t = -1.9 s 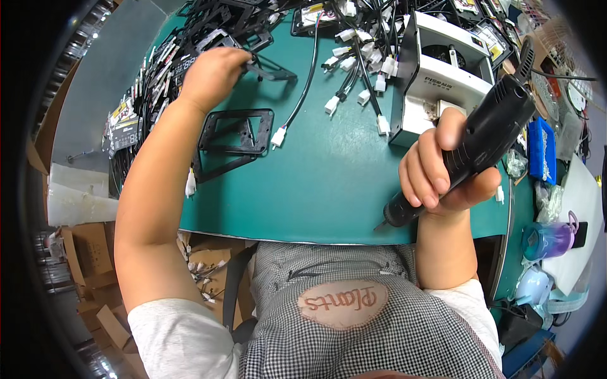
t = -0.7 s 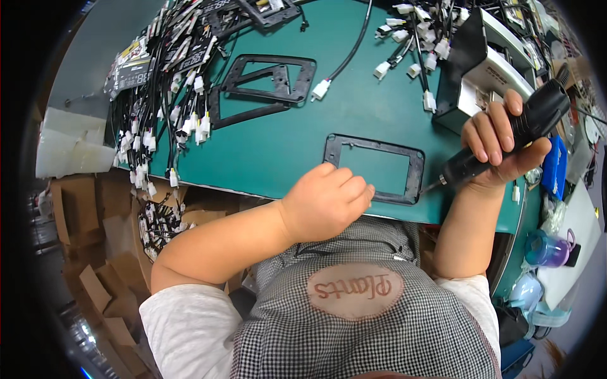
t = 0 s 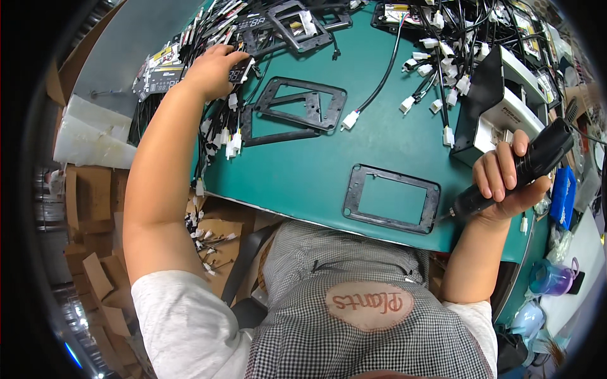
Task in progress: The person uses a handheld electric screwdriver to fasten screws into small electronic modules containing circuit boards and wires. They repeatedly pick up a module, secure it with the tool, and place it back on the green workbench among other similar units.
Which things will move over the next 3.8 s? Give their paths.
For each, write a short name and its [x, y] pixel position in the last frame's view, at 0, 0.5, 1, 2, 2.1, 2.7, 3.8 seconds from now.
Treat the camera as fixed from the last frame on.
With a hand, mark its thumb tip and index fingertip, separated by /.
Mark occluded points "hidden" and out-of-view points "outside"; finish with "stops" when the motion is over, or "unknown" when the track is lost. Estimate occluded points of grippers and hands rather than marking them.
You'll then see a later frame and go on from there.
black electric screwdriver: [517, 169] [516, 170] [523, 176] [538, 217] [538, 217] [547, 218] [549, 198]
black plastic frame: [392, 198] [392, 198] [392, 198] [392, 198] [392, 198] [401, 192] [412, 200]
white circuit module with cable: [237, 69] [86, 35] [160, 95] [403, 189] [405, 191] [410, 196] [423, 200]
right hand: [551, 187]/[520, 145] [552, 184]/[520, 143] [559, 194]/[532, 149] [570, 252]/[557, 193] [570, 254]/[557, 194] [579, 255]/[572, 195] [586, 212]/[565, 163]

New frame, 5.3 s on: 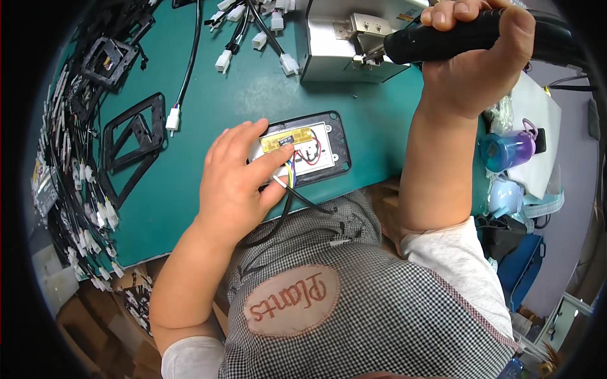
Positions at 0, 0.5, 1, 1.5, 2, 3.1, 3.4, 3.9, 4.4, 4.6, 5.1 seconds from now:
black electric screwdriver: [479, 36] [477, 34] [447, 124] [429, 139] [434, 155] [458, 88] [335, 212] [259, 210] [308, 176] [328, 170] [335, 162]
black plastic frame: [303, 150] [304, 150] [303, 151] [299, 152] [298, 152] [299, 153] [284, 157] [274, 155] stops
white circuit module with cable: [298, 151] [299, 150] [298, 151] [296, 151] [296, 152] [296, 152] [286, 153] [272, 154] [282, 152] [281, 153] [277, 155]
left hand: [275, 177]/[285, 148] [276, 177]/[286, 148] [275, 175]/[287, 146] [278, 175]/[289, 148] [279, 176]/[290, 149] [271, 180]/[281, 140] [265, 180]/[258, 129] [269, 181]/[259, 130] [271, 180]/[259, 127] [268, 180]/[255, 127] [265, 179]/[252, 138]

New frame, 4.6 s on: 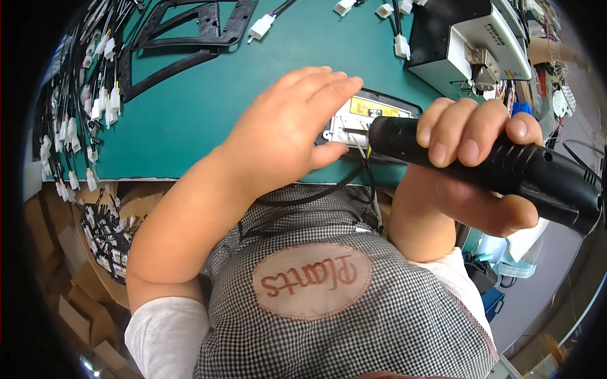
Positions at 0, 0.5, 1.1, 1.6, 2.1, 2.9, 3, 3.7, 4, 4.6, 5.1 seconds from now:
black electric screwdriver: [484, 166] [487, 163] [510, 178] [511, 184] [510, 180] [492, 176] [488, 169] [500, 168] [542, 131] [538, 107] [541, 114]
black plastic frame: [365, 125] [367, 124] [371, 125] [371, 125] [371, 125] [363, 120] [362, 119] [355, 120] [358, 115] hidden hidden
white circuit module with cable: [366, 121] [368, 121] [375, 124] [375, 124] [375, 124] [366, 116] [365, 115] [352, 118] [361, 115] hidden hidden
left hand: [330, 141]/[356, 83] [334, 139]/[352, 92] [356, 154]/[346, 150] [374, 168]/[365, 193] [380, 168]/[366, 178] [325, 137]/[336, 106] [326, 138]/[337, 106] [334, 145]/[352, 97] [305, 136]/[329, 91] unknown
right hand: [518, 258]/[526, 129] [530, 252]/[537, 131] [558, 272]/[572, 177] [570, 249]/[570, 172] [572, 249]/[580, 168] [510, 270]/[518, 123] [504, 265]/[503, 111] [460, 256]/[446, 100] [565, 186]/[544, 95] [561, 141]/[539, 82] [566, 160]/[535, 91]

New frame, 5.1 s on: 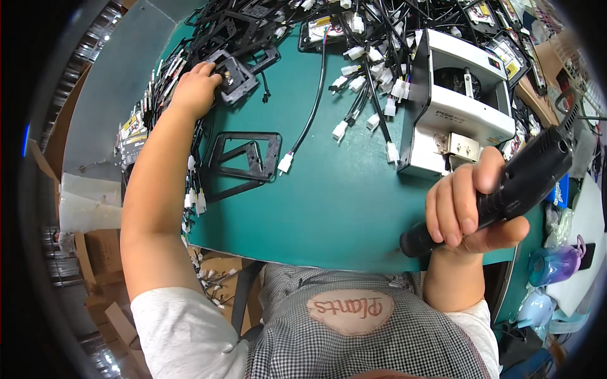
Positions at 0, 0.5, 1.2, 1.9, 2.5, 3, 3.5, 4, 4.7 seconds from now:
black electric screwdriver: [493, 197] [476, 182] [471, 180] [467, 187] [473, 185] [488, 178] [491, 183] [482, 177] [479, 185]
black plastic frame: [230, 78] [259, 85] [348, 211] [332, 212] [351, 225] [365, 207] [357, 212] stops
black plastic frame: hidden [293, 125] [357, 138] [354, 114] stops
white circuit module with cable: hidden hidden hidden [139, 136] [139, 136] [139, 136] [139, 136] [136, 141] [45, 173]
left hand: [205, 90]/[217, 80] [242, 71]/[242, 72] [337, 180]/[346, 189] [313, 199]/[320, 186] [322, 225]/[333, 218] [362, 246]/[364, 229] [166, 149]/[148, 136] [147, 144]/[148, 130] [47, 182]/[40, 176]
right hand: [535, 234]/[485, 175] [522, 194]/[471, 150] [529, 186]/[476, 149] [524, 207]/[481, 156] [529, 200]/[488, 150] [534, 196]/[501, 147] [527, 197]/[499, 152] [516, 187]/[487, 150] [528, 192]/[490, 150]

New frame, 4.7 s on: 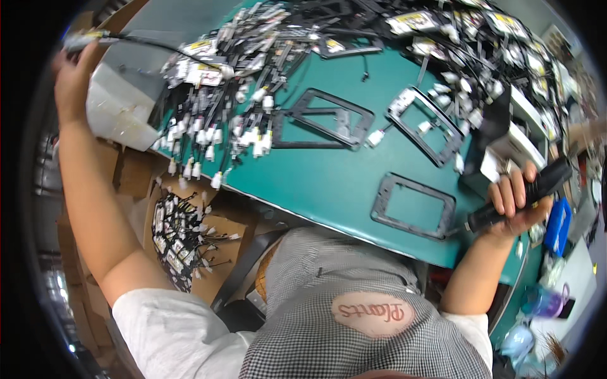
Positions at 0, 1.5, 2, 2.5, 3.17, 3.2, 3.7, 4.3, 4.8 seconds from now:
black electric screwdriver: [520, 197] [542, 214] [559, 216] [531, 215] [525, 207] [527, 205] [559, 208] [524, 235] [518, 239]
black plastic frame: [414, 206] [425, 210] [432, 212] stops
white circuit module with cable: [87, 40] [421, 207] [428, 211] stops
left hand: [91, 41]/[83, 34] [398, 221]/[416, 203] [401, 223]/[421, 205] stops
right hand: [550, 205]/[530, 174] [574, 244]/[566, 196] [581, 246]/[578, 198] [555, 238]/[543, 188] [512, 217]/[513, 180] [522, 216]/[519, 181] [591, 210]/[580, 185] [530, 263]/[525, 210] [502, 252]/[505, 207]

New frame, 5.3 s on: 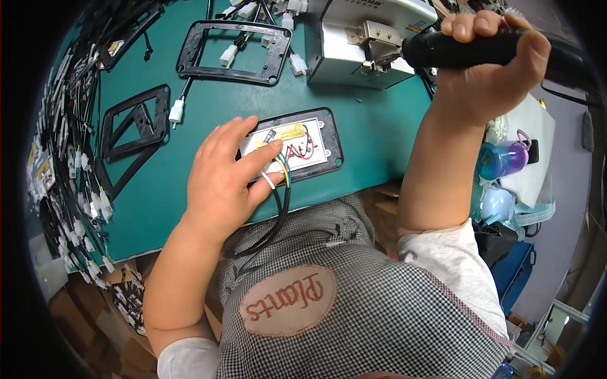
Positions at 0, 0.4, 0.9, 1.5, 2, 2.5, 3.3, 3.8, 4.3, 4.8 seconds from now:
black electric screwdriver: [493, 52] [435, 94] [266, 157] [280, 139] [329, 133] [367, 143] [303, 157] [263, 176] [351, 92] [439, 47]
black plastic frame: [292, 147] [283, 151] [259, 153] [254, 156] [260, 157] [260, 157] [268, 150] [258, 148] [262, 153] hidden
white circuit module with cable: [288, 148] [281, 150] [253, 149] [248, 153] [262, 156] [262, 156] [269, 148] [259, 145] [261, 154] hidden
left hand: [267, 178]/[272, 145] [254, 180]/[268, 140] [255, 175]/[248, 116] [260, 177]/[242, 109] [238, 185]/[228, 155] [231, 179]/[236, 187] [243, 179]/[239, 144] [256, 177]/[247, 142] [241, 182]/[238, 153] unknown
right hand: [539, 55]/[502, 13] [531, 130]/[446, 32] [254, 209]/[235, 90] [341, 182]/[254, 85] [464, 185]/[329, 58] [526, 219]/[425, 63] [414, 209]/[271, 86] [237, 251]/[219, 122] [347, 165]/[295, 72] [510, 77]/[435, 12]

